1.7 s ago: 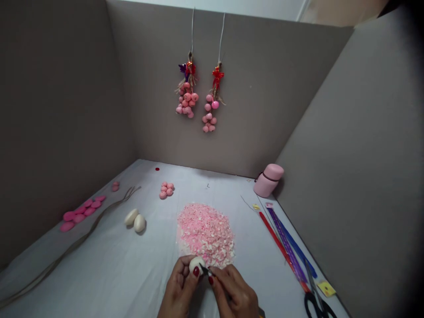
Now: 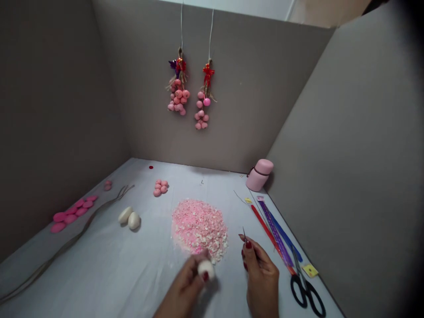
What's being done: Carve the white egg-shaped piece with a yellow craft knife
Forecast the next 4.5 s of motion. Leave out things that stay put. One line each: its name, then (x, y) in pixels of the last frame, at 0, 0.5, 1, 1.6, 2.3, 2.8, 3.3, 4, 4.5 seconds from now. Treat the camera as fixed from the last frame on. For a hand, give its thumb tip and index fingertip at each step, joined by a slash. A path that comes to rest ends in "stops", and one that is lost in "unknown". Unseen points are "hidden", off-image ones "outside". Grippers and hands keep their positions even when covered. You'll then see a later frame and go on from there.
yellow craft knife: (250, 252) (218, 277) (217, 275) (218, 276) (215, 275) (222, 271) (217, 273) (228, 268) (226, 266)
right hand: (246, 244)/(239, 239) (212, 271)/(202, 265) (210, 271)/(201, 265) (211, 264)/(204, 258) (208, 270)/(199, 264) (213, 262)/(205, 256) (212, 270)/(205, 262) (219, 263)/(214, 256) (218, 262)/(213, 253)

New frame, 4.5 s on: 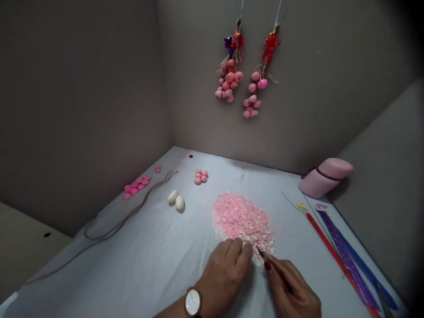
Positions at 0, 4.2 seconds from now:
left hand: (243, 259)/(256, 249) (244, 251)/(250, 264)

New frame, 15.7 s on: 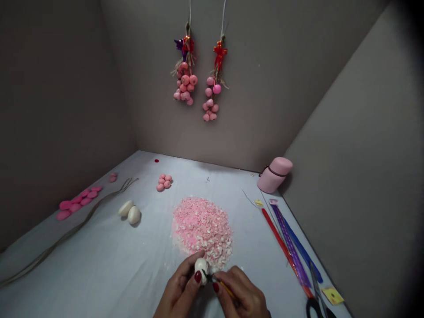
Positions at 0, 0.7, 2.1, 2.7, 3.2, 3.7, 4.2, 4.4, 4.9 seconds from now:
white egg-shaped piece: (201, 270) (202, 268) (205, 270) (208, 277) (202, 267) (212, 282) (203, 270) (208, 277) (206, 273)
yellow craft knife: hidden (227, 291) (237, 284) (236, 287) (230, 292) (236, 285) (231, 291) (236, 286) (231, 291)
left hand: (200, 272)/(204, 255) (199, 267)/(204, 256) (201, 272)/(206, 261) (207, 281)/(209, 267) (202, 270)/(207, 264) (209, 283)/(211, 272) (206, 277)/(207, 266) (209, 282)/(211, 270) (206, 280)/(208, 268)

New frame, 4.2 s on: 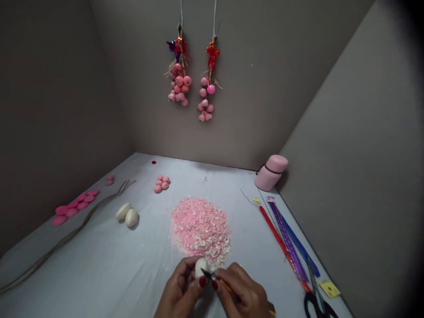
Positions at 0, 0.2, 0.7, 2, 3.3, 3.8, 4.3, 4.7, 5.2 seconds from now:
yellow craft knife: (229, 289) (235, 283) (230, 289) (236, 283) (239, 279) (228, 288) (227, 292) (228, 290) (239, 278)
right hand: (219, 281)/(211, 279) (221, 276)/(213, 274) (218, 280)/(211, 279) (223, 273)/(216, 271) (226, 268)/(219, 269) (216, 281)/(209, 280) (217, 281)/(209, 280) (216, 281)/(210, 282) (224, 268)/(218, 268)

